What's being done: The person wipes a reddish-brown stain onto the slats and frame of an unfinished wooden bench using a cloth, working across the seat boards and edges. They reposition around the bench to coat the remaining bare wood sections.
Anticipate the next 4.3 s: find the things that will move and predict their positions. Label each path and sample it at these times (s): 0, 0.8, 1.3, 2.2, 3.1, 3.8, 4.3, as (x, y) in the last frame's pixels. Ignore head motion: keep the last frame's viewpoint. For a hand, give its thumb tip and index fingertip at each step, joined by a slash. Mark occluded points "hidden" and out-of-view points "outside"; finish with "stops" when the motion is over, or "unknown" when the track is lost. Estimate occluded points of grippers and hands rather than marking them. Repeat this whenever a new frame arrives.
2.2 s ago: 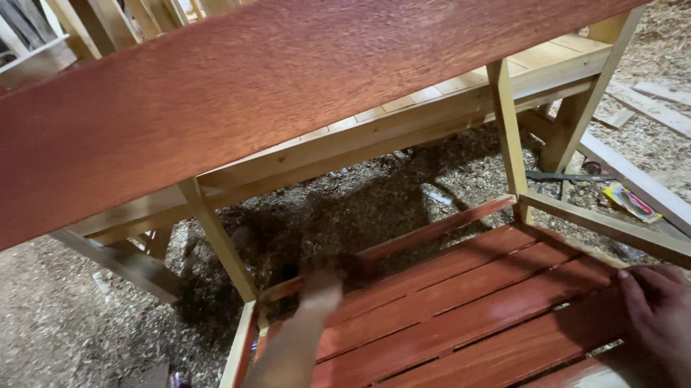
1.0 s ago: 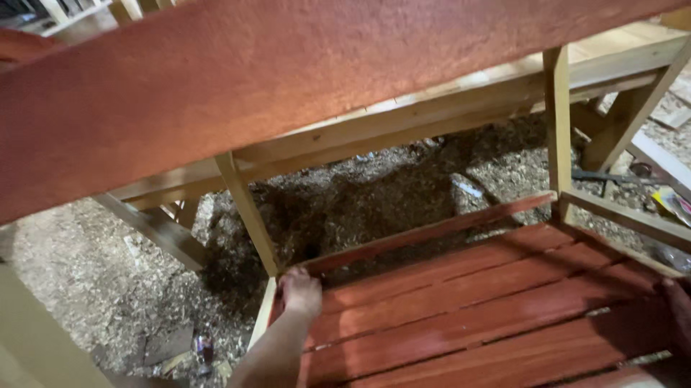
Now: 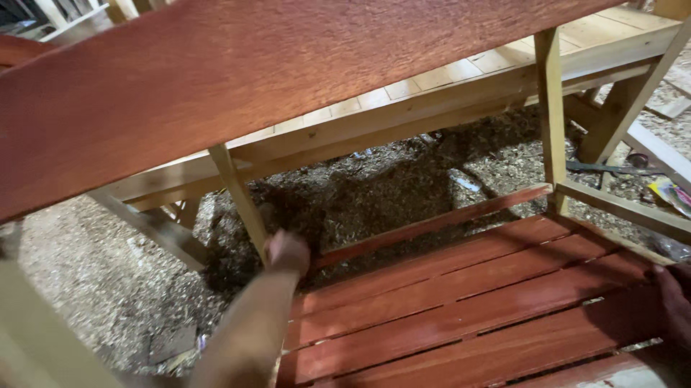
reddish-brown staining cloth: (283, 246) (363, 246) (533, 196) (532, 213) (524, 219) (505, 237) (579, 221)
left hand: (301, 254)/(297, 244) (375, 247)/(368, 239) (525, 201)/(519, 191) (527, 205)/(514, 189) (511, 220)/(516, 201) (515, 195)/(524, 203) (574, 188)/(574, 195)
right hand: (655, 262)/(647, 262) (645, 281)/(646, 281) (625, 305)/(633, 300) (623, 313)/(625, 307) (624, 306)/(628, 304) stops

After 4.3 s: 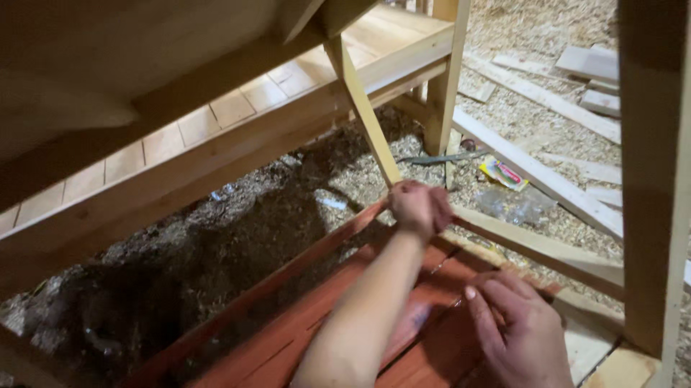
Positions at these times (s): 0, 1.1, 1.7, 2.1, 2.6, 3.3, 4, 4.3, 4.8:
reddish-brown staining cloth: (435, 208) (421, 207) (541, 248) (536, 241) (561, 260) (558, 283) (567, 194) (568, 117) (587, 178)
left hand: (424, 179)/(425, 185) (411, 181)/(410, 196) (519, 221)/(489, 205) (511, 210)/(487, 196) (541, 237)/(526, 228) (545, 246)/(541, 239) (516, 144)/(519, 156) (568, 101)/(488, 87) (573, 163)/(531, 136)
right hand: (471, 292)/(473, 287) (502, 285)/(504, 281) (598, 280)/(588, 272) (654, 273)/(644, 265) (631, 255)/(608, 250) (631, 246)/(595, 237) (673, 229)/(622, 226) (659, 222)/(619, 224) (580, 210)/(602, 186)

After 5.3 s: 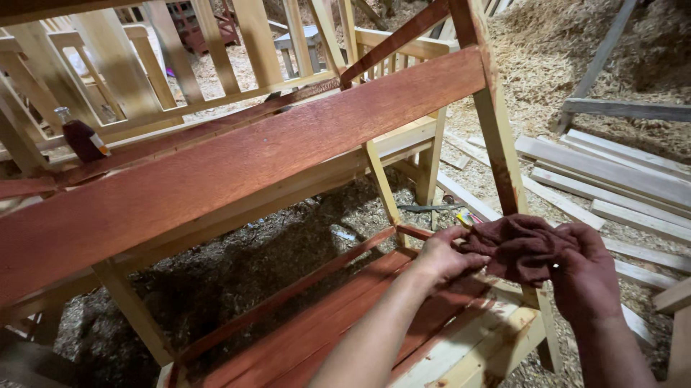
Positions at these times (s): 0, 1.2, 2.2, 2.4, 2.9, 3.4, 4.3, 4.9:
reddish-brown staining cloth: (518, 248) (514, 303) (530, 256) (518, 268) (489, 189) (492, 211) (501, 244) (484, 177)
left hand: (488, 263)/(470, 232) (455, 286)/(449, 280) (488, 318)/(461, 301) (508, 318)/(482, 304) (494, 236)/(480, 235) (482, 249)/(450, 235) (474, 277)/(467, 256) (474, 227)/(462, 210)
right hand: (552, 251)/(558, 230) (582, 284)/(575, 274) (600, 228)/(575, 212) (533, 220)/(523, 204) (494, 131)/(490, 115) (510, 168)/(497, 157) (514, 227)/(503, 199) (500, 117)/(493, 117)

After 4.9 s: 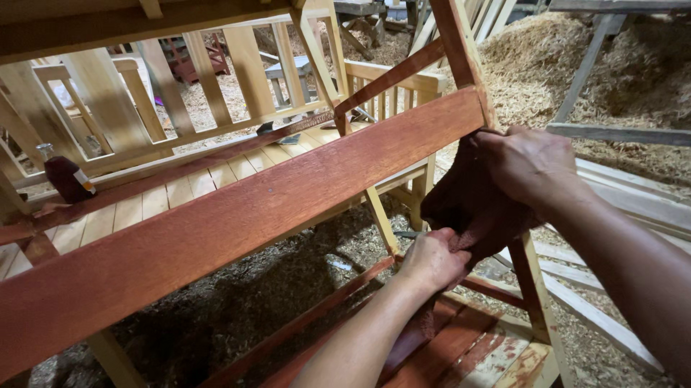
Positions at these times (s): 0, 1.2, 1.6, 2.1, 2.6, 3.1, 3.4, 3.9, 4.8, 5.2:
reddish-brown staining cloth: (475, 205) (512, 308) (475, 201) (479, 200) (495, 232) (513, 347) (498, 353) (499, 365) (490, 362) (482, 372)
left hand: (469, 255)/(455, 237) (479, 326)/(474, 316) (459, 248)/(450, 240) (460, 247)/(446, 232) (466, 271)/(463, 259) (477, 354)/(476, 342) (456, 361)/(452, 352) (463, 372)/(453, 356) (454, 375)/(443, 362) (443, 376)/(437, 368)
right hand: (487, 147)/(480, 146) (522, 310)/(516, 273) (489, 157)/(486, 151) (501, 150)/(496, 143) (520, 204)/(505, 191) (542, 336)/(526, 311) (539, 338)/(526, 322) (511, 337)/(521, 331) (522, 339)/(528, 335) (509, 358)/(513, 356)

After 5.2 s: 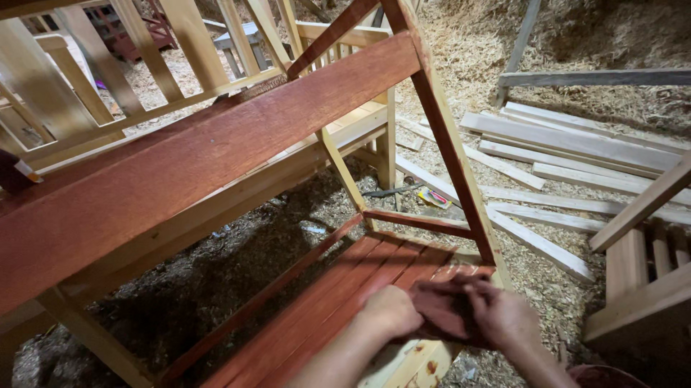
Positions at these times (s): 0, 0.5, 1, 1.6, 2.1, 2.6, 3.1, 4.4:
reddish-brown staining cloth: (448, 309) (454, 306) (463, 298) (466, 283) (439, 291) (346, 374) (421, 281) (305, 374)
left hand: (414, 317)/(409, 312) (438, 356)/(428, 327) (447, 334)/(439, 313) (451, 316)/(438, 305) (441, 336)/(425, 326) (358, 314)/(346, 313) (338, 333)/(325, 334) (295, 294)/(290, 290)
right hand: (471, 294)/(475, 292) (477, 275)/(485, 275) (485, 277)/(492, 271) (481, 248)/(484, 245) (433, 294)/(447, 266) outside/(321, 354) (430, 284)/(443, 262) (326, 357)/(312, 342)

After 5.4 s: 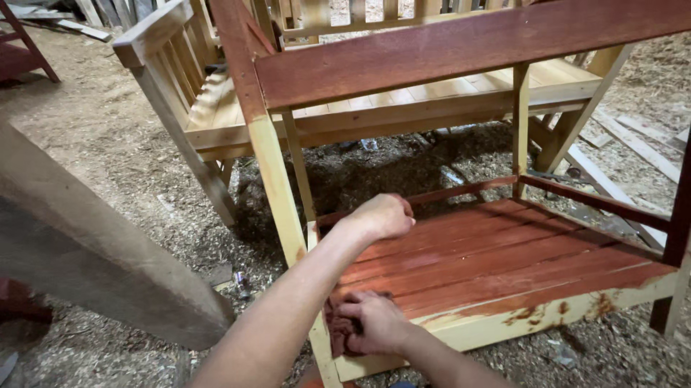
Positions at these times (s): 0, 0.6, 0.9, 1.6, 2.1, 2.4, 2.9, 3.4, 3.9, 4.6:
reddish-brown staining cloth: (345, 325) (545, 280) (476, 288) (353, 326) (365, 322) (511, 280) (405, 308) (411, 322) (410, 313) (371, 311)
left hand: (411, 223)/(410, 220) (419, 230)/(418, 226) (417, 228)/(414, 225) (403, 227)/(406, 227) (407, 233)/(407, 232) (404, 239)/(403, 239) (406, 244)/(397, 241) (411, 335)/(425, 278) (395, 313)/(417, 279) (360, 298)/(375, 288)
right hand: (354, 341)/(339, 316) (550, 275)/(547, 244) (480, 308)/(473, 267) (369, 341)/(349, 329) (386, 335)/(372, 310) (522, 290)/(509, 268) (433, 326)/(410, 310) (452, 339)/(448, 303) (442, 311)/(433, 301) (399, 324)/(396, 316)

